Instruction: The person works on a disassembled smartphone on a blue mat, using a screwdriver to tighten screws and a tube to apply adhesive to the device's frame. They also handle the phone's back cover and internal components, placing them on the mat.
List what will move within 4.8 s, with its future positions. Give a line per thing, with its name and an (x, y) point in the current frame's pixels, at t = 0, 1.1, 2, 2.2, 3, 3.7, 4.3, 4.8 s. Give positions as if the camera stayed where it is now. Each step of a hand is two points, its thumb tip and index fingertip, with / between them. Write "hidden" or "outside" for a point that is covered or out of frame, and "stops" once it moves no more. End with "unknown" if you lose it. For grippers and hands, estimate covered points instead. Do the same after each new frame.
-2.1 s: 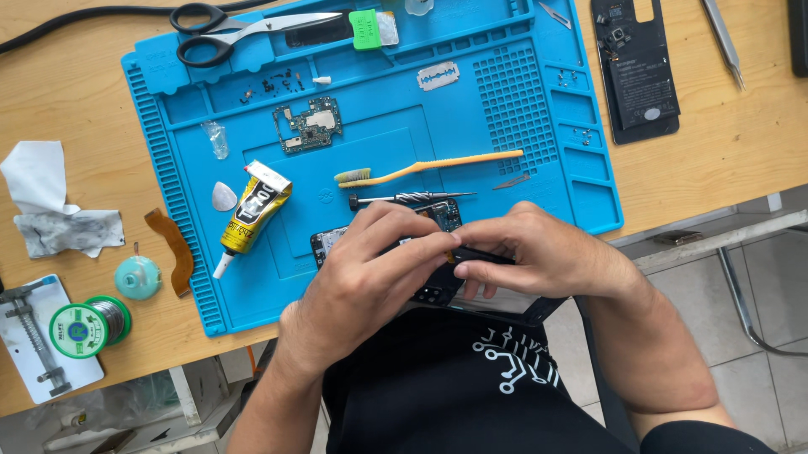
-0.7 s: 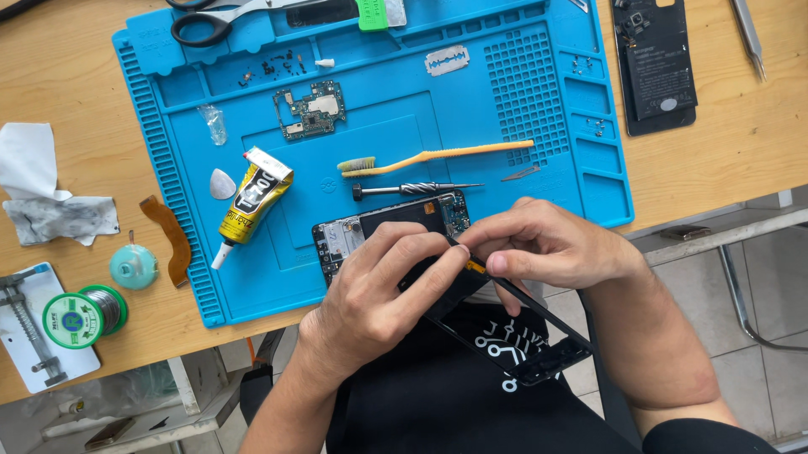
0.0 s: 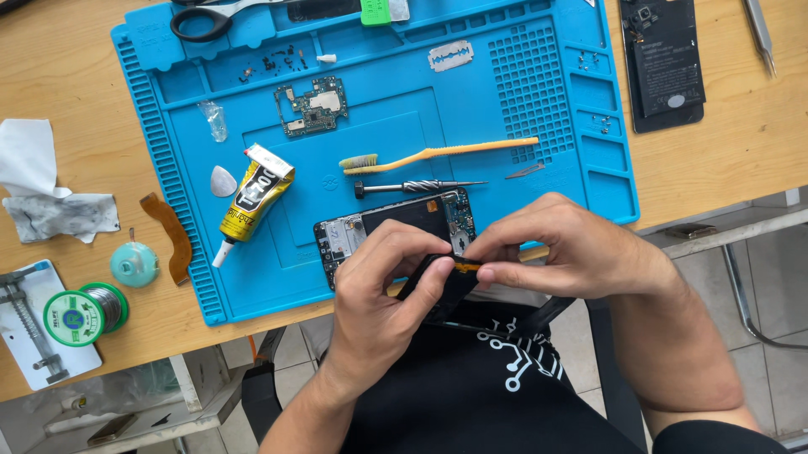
black phone mid-frame: (492, 293) (487, 286) (489, 285) (486, 248) (524, 235) (525, 232) (541, 233) (619, 231)
left hand: (451, 256)/(449, 252) (453, 264)/(452, 255) (448, 263)/(454, 258) (441, 260)/(438, 247) (474, 239)/(473, 222) (475, 239)/(474, 221) (477, 240)/(476, 217) (497, 233)/(496, 206)
right hand: (480, 281)/(461, 260) (478, 263)/(456, 260) (483, 277)/(457, 254) (476, 238)/(464, 225) (523, 211)/(496, 226) (517, 210)/(496, 229) (589, 248)/(603, 237) (538, 264)/(542, 226)

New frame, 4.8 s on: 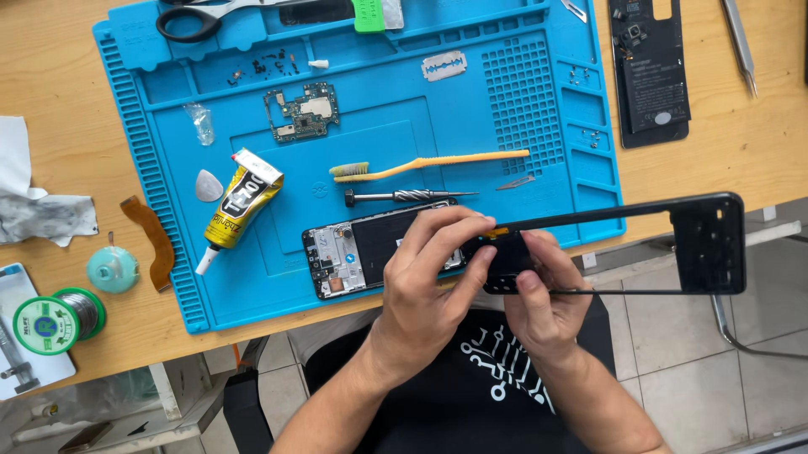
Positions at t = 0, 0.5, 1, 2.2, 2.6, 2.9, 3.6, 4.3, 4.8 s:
black phone mid-frame: (609, 248) (607, 236) (592, 232) (586, 240) (584, 245) (590, 252) (612, 287) (594, 265) (590, 264)
left hand: (489, 248)/(489, 222) (486, 246)/(495, 228) (474, 242)/(500, 236) (473, 258)/(470, 244) (466, 256)/(463, 251) (460, 270)/(469, 261) (485, 258)/(482, 250) stops
right hand: (528, 277)/(532, 239) (541, 273)/(546, 234) (526, 272)/(530, 234) (534, 287)/(538, 264) (527, 294)/(527, 276) (521, 295)/(520, 281) (509, 303)/(503, 305) (512, 301)/(506, 298) (512, 302)/(506, 300)

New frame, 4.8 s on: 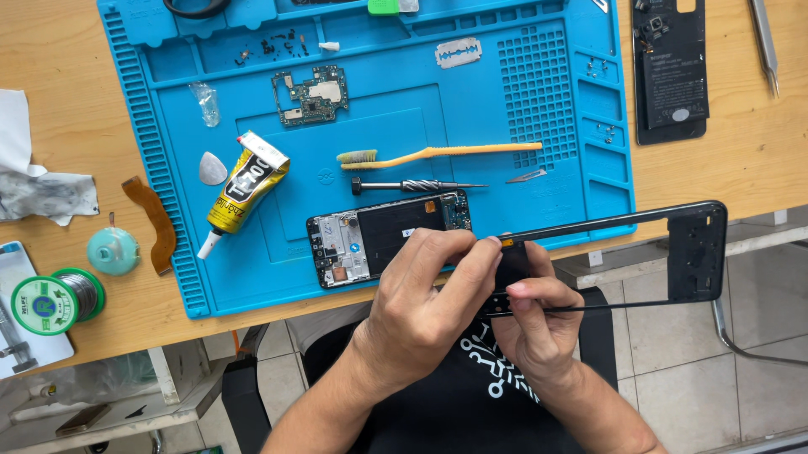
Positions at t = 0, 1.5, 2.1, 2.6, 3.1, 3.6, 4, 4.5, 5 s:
black phone mid-frame: (603, 261) (609, 251) (604, 246) (607, 252) (597, 233) (595, 232) (549, 333) (508, 289) (503, 297)
left hand: (491, 250)/(492, 240) (486, 265)/(499, 237) (494, 260)/(498, 246) (490, 262)/(490, 254) (467, 249)/(491, 244) (463, 258)/(489, 246) (458, 257)/(459, 202) (471, 267)/(474, 241) (465, 264)/(473, 256)
right hand: (519, 297)/(513, 295) (545, 295)/(541, 294) (534, 292)/(531, 289) (524, 298)/(523, 302) (533, 283)/(537, 272) (536, 283)/(542, 261) (518, 274)/(518, 278) (491, 271)/(483, 289) (484, 277)/(477, 296)

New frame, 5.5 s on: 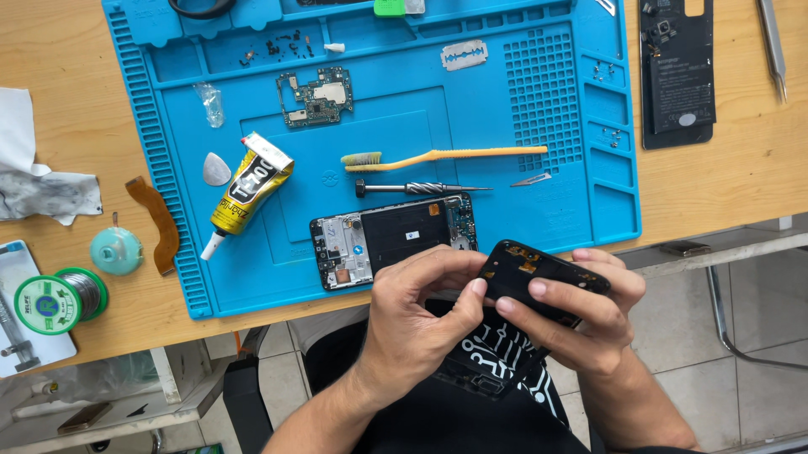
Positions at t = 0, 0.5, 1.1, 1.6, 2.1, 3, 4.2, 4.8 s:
black phone mid-frame: (520, 318) (519, 323) (557, 368) (534, 347) (547, 369) (307, 269) (480, 246) (490, 246)
metal tweezers: (773, 42) (773, 42) (773, 42) (773, 42) (773, 42) (773, 42) hidden (671, 204)
left hand: (483, 281)/(489, 262) (486, 284)/(490, 277) (494, 312)/(515, 308) (491, 307)/(481, 314) (487, 316)/(507, 313) (336, 306)/(249, 232) (476, 275)/(526, 224) (500, 293)/(530, 208)
right hand: (506, 291)/(501, 309) (509, 300)/(500, 320) (554, 338)/(536, 358) (517, 333)/(506, 350) (551, 337)/(528, 362) (462, 191)/(467, 174) unknown

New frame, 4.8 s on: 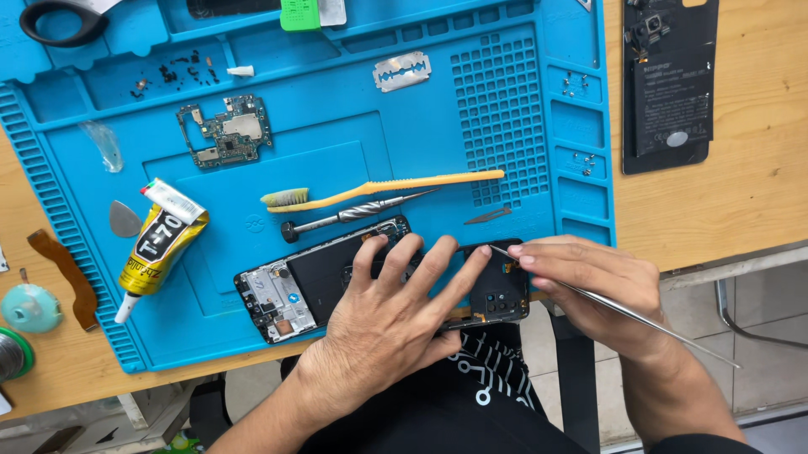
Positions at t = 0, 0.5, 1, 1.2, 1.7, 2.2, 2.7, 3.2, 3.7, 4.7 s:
black phone mid-frame: (442, 290) (445, 288) (446, 287) (446, 287) (443, 292) (438, 302) (398, 369) (433, 396) (427, 389) (520, 270)
metal tweezers: (619, 308) (621, 296) (619, 301) (620, 302) (659, 291) (788, 282) (769, 104) (770, 113) stops
left hand: (456, 336)/(481, 253) (457, 324)/(478, 258) (460, 328)/(482, 258) (459, 330)/(483, 255) (460, 337)/(487, 253) (459, 344)/(481, 266) (384, 378)/(450, 332) (418, 396)/(479, 363) (415, 381)/(471, 358) (211, 331)/(181, 289)
right hand: (532, 283)/(522, 264) (531, 282)/(520, 265) (529, 279)/(518, 266) (531, 279)/(520, 264) (569, 269)/(556, 256) (769, 254)/(733, 230) (799, 126)/outside (480, 356)/(477, 345) (490, 342)/(471, 322) (557, 315)/(544, 281)

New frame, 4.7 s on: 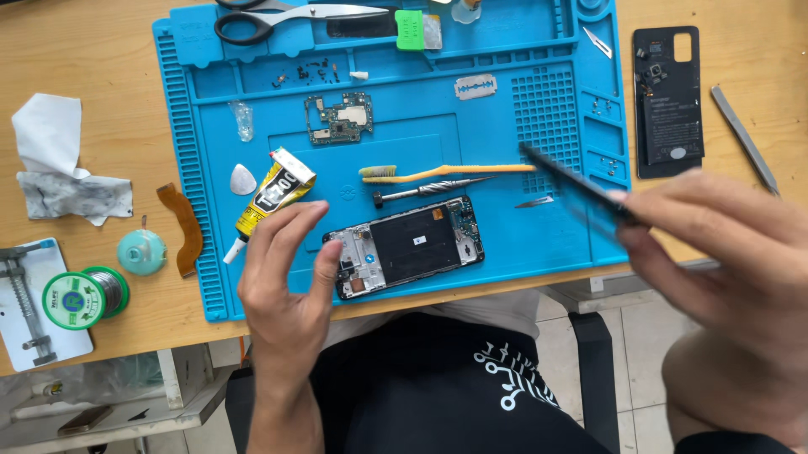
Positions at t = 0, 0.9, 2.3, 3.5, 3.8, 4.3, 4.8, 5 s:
black phone mid-frame: (593, 195) (507, 111) stops
yellow adhesive tube: (275, 193) (484, 299) (462, 230) (469, 229) (476, 230) (494, 271) (496, 271) (485, 271)
white adhesive tube cap: (234, 251) hidden (336, 265) (338, 265) stops
left hand: (342, 248)/(326, 212) (408, 313)/(410, 298) (323, 269)/(329, 270) (324, 270)/(330, 271) (325, 269)/(330, 270) (325, 269)/(331, 271) (330, 267)/(333, 270) (332, 266)/(335, 270)
right hand: (619, 229)/(614, 198) (489, 294)/(466, 280) (449, 225)/(434, 212) (458, 221)/(443, 210) (465, 219)/(449, 210) (492, 267)/(472, 250) (487, 269)/(471, 254) (479, 268)/(464, 254)

